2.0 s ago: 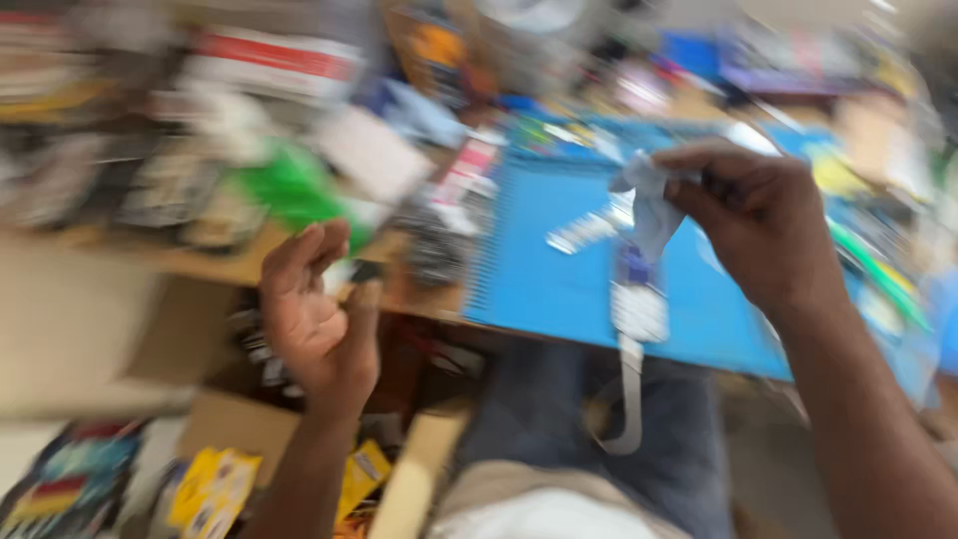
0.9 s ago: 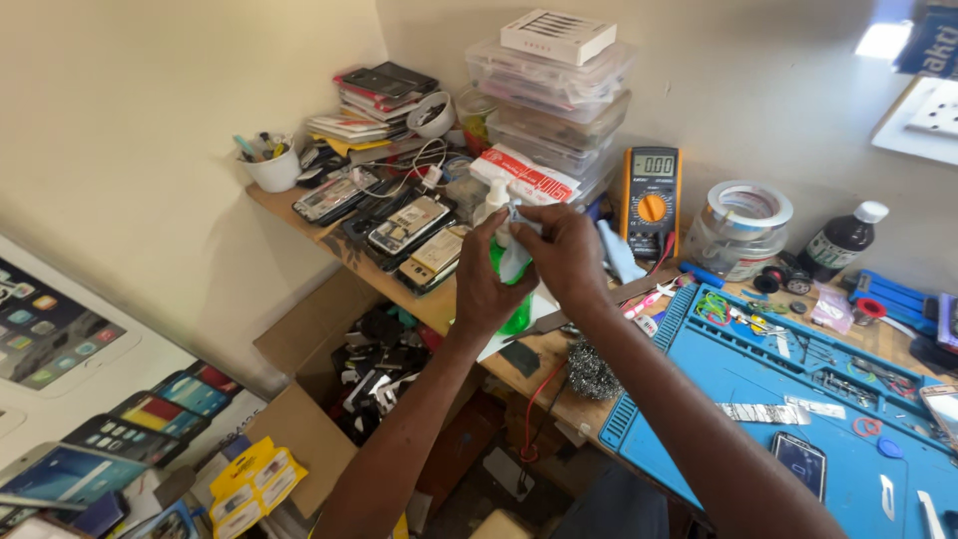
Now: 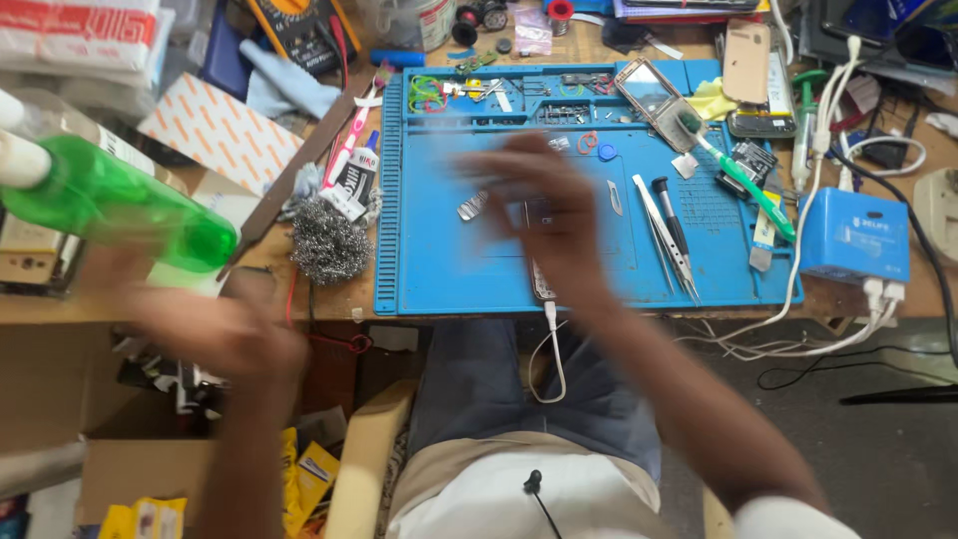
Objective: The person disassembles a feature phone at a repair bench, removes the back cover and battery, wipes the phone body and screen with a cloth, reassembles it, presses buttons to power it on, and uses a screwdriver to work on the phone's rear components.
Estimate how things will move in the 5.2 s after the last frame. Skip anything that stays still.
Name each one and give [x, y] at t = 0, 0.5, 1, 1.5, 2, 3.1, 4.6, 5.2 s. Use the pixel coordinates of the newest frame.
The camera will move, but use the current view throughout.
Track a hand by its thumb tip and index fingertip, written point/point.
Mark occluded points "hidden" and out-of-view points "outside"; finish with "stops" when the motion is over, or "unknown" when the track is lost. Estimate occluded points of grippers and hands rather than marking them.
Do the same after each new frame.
light blue cleaning cloth: [446, 153] [544, 198] [515, 185] [513, 174] [513, 169] [594, 228] [620, 218] [611, 210]
feature phone body: [539, 269] [543, 236] [541, 232] [537, 234] [539, 239] [567, 245] [565, 262] [554, 251]
left hand: [260, 262]/[109, 221] [555, 337]/[552, 278] [555, 341]/[549, 280] [555, 340]/[549, 278] [557, 341]/[550, 284] [531, 230]/[533, 209] [512, 216]/[568, 192] [506, 205]/[568, 179]
right hand: [468, 196]/[457, 154] [558, 272]/[551, 223] [545, 285]/[535, 210] [542, 270]/[539, 197] [539, 268]/[536, 195] [585, 256]/[586, 217] [539, 335]/[562, 225] [525, 329]/[549, 216]

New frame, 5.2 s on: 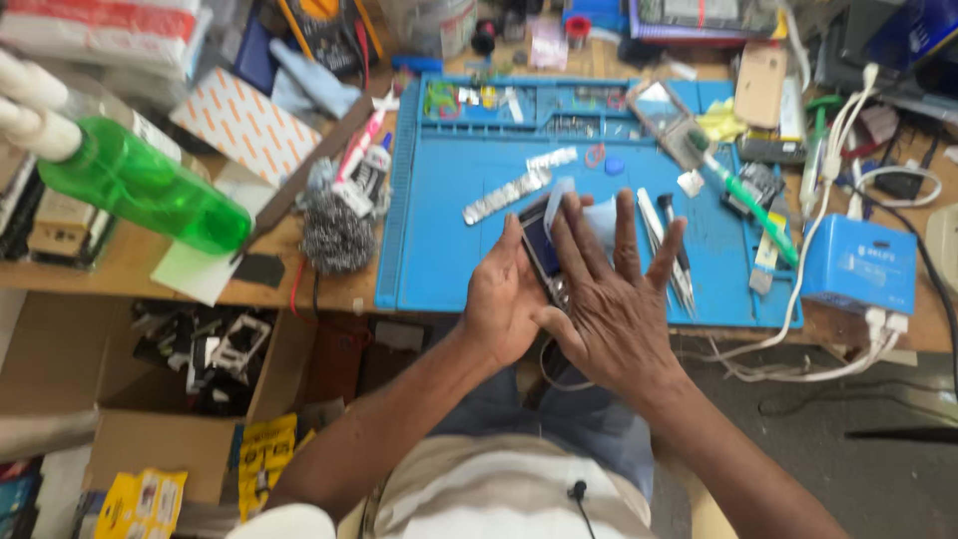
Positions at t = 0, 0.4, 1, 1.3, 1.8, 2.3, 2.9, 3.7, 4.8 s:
light blue cleaning cloth: [584, 219] [600, 246] [569, 265] [609, 236] [778, 181] [740, 206] [740, 206] [715, 222] [604, 198]
feature phone body: [546, 258] [561, 263] [562, 276] [558, 272] [473, 225] [503, 237] [514, 234] [494, 234] [494, 234]
gold phone front cover: [668, 124] [668, 124] [668, 124] [668, 124] [668, 124] [664, 110] [637, 209] [562, 277] [571, 286]
left hand: [505, 210]/[567, 189] [508, 213]/[565, 201] [527, 216]/[586, 224] [521, 208]/[572, 206] [417, 185]/[468, 160] [461, 200]/[501, 169] [464, 197]/[484, 177] [504, 246]/[560, 216] [546, 241]/[594, 210]
right hand: [513, 331]/[545, 224] [630, 237]/[627, 219] [556, 258]/[595, 179] [657, 212]/[649, 190] [773, 195]/[749, 174] [653, 135]/[676, 76] [653, 194]/[649, 169] [752, 234]/[758, 211] [557, 330]/[589, 230]

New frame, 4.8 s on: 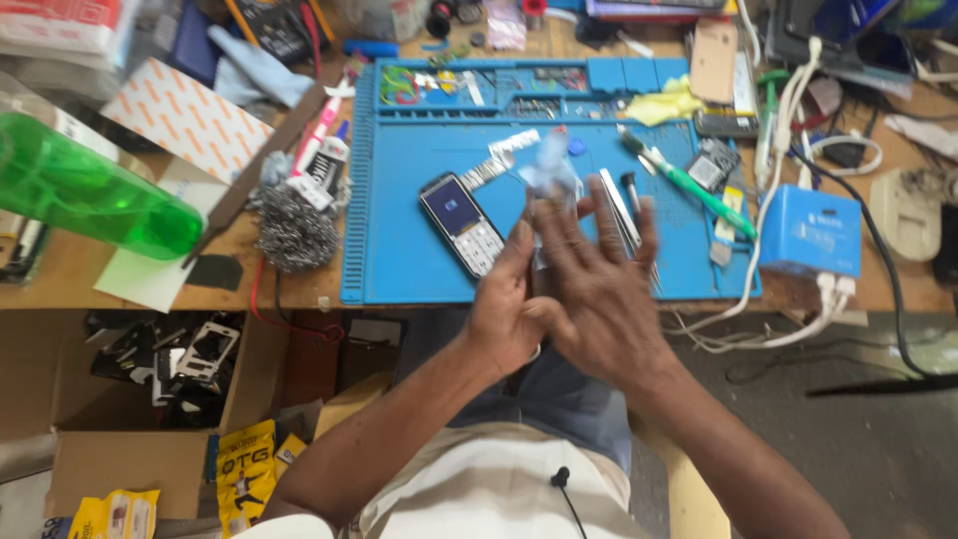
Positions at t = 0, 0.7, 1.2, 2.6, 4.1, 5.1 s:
light blue cleaning cloth: [551, 172] [653, 237] [643, 235] [622, 191] [622, 191] [630, 191]
gold phone front cover: [536, 266] [553, 269] [555, 276] [486, 248] [465, 230] [329, 226]
left hand: [508, 222]/[553, 189] [513, 239]/[561, 205] [525, 242]/[545, 195] [428, 220]/[467, 173] [449, 243]/[442, 196] [342, 229]/[299, 184]
right hand: [522, 309]/[549, 209] [684, 221]/[693, 215] [672, 249]/[678, 231] [502, 279]/[509, 246] [514, 250]/[512, 221] [666, 202]/[675, 189]

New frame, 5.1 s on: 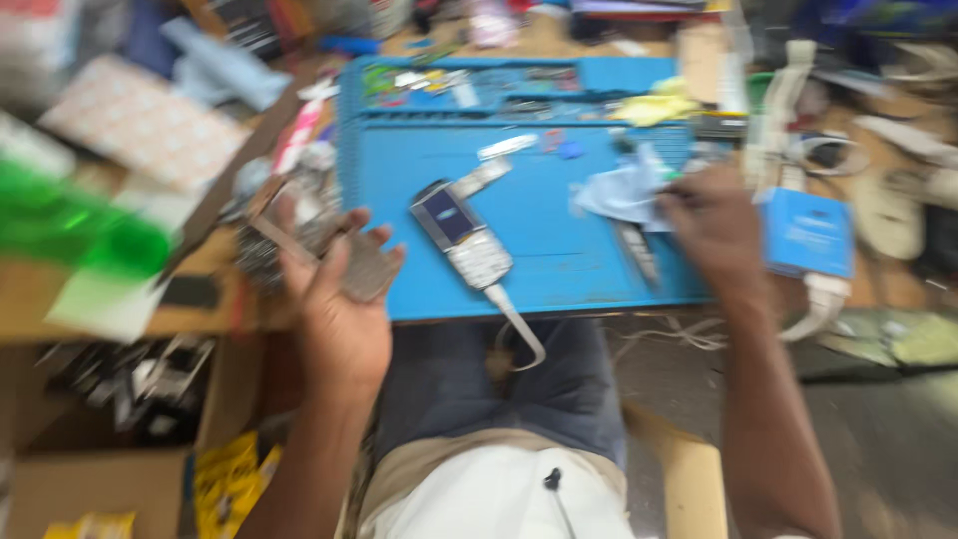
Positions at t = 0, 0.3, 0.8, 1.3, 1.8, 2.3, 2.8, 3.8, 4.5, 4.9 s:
light blue cleaning cloth: [626, 192] [632, 159] [474, 203] [455, 188] [480, 201] [486, 225] [470, 205] [466, 212] [468, 199] [517, 195]
gold phone front cover: [322, 240] [323, 217] [374, 193] [377, 192] [379, 189] [396, 195] stops
left hand: [339, 244]/[287, 195] [352, 219]/[300, 169] [398, 202]/[350, 150] [402, 205]/[358, 152] [403, 202]/[359, 150] [415, 209]/[388, 161] [414, 206]/[390, 160] [413, 204]/[400, 162] stops
right hand: [661, 202]/[669, 189] [669, 184]/[669, 167] [456, 213]/[459, 183] [439, 216]/[460, 147] [476, 234]/[474, 207] [499, 270]/[484, 233] [444, 307]/[457, 218] [443, 310]/[450, 227] [442, 292]/[449, 215] [520, 251]/[534, 193]

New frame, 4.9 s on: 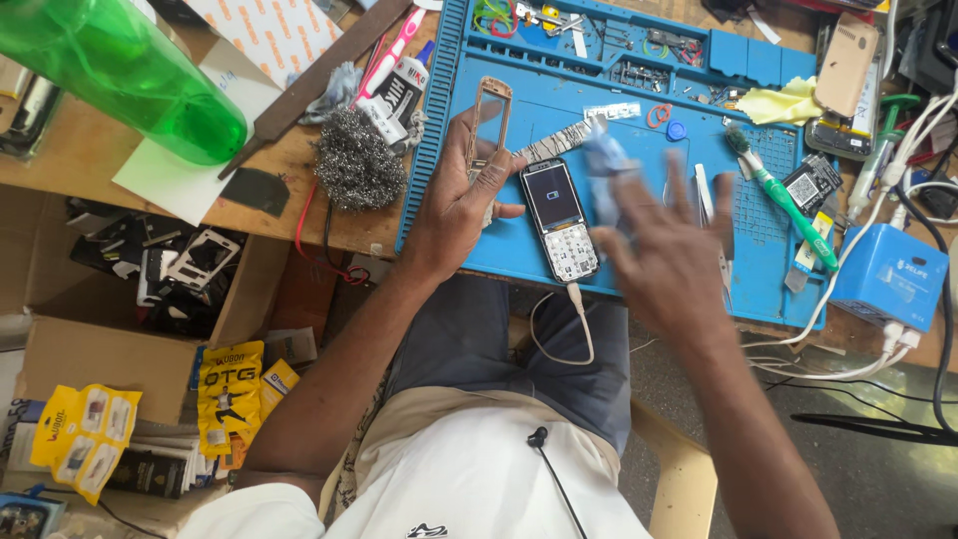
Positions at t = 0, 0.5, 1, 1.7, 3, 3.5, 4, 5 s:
light blue cleaning cloth: [606, 168] [698, 189] stops
feature phone body: [558, 220] [558, 220] [558, 220] [559, 220] [622, 297] [631, 329] [640, 260] [638, 242]
gold phone front cover: [488, 144] [440, 149] [601, 204] [561, 207] [614, 292] [619, 323] [630, 255] [628, 236]
left hand: [500, 151]/[492, 105] [391, 137]/[450, 94] [563, 192]/[600, 163] [500, 261]/[512, 211] [602, 300]/[618, 257] [617, 290]/[632, 266] [599, 285]/[613, 266] [588, 281]/[604, 276]
right hand: [595, 227]/[622, 170] outside/[671, 499] [607, 258]/[612, 226] [574, 254]/[570, 209] [644, 272]/[656, 239] [658, 285]/[662, 267] [636, 292]/[634, 272] [625, 297]/[625, 260]

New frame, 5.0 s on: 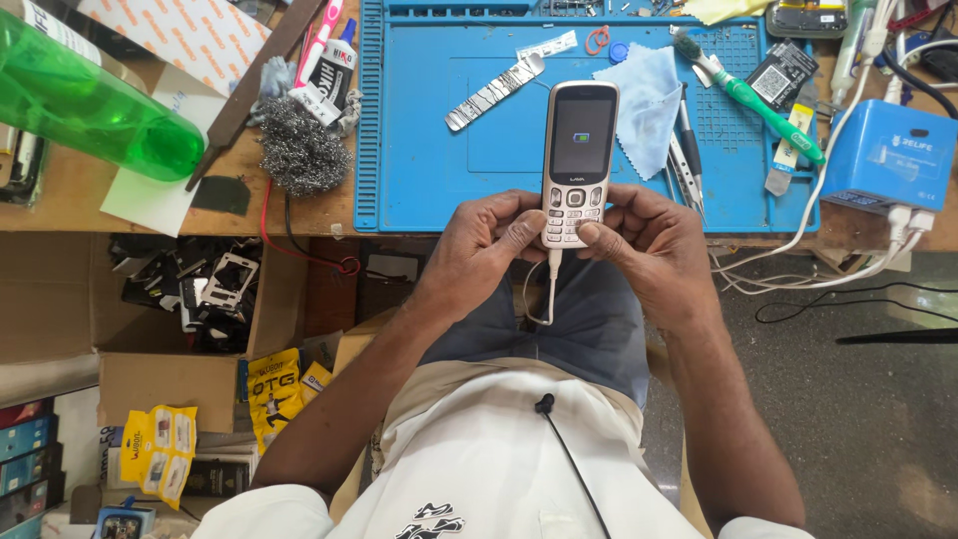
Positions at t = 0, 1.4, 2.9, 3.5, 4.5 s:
feature phone body: [578, 165] [556, 235] [555, 183] [500, 142] [554, 147]
gold phone front cover: [578, 165] [555, 235] [560, 183] hidden hidden
left hand: [542, 217]/[564, 211] [529, 197]/[551, 189] [550, 222]/[538, 162] [493, 155]/[505, 112] [554, 148]/[559, 85]
right hand: [585, 227]/[583, 191] [580, 244]/[570, 230] [564, 273]/[586, 212] [653, 165]/[675, 127] [698, 159]/[708, 134]

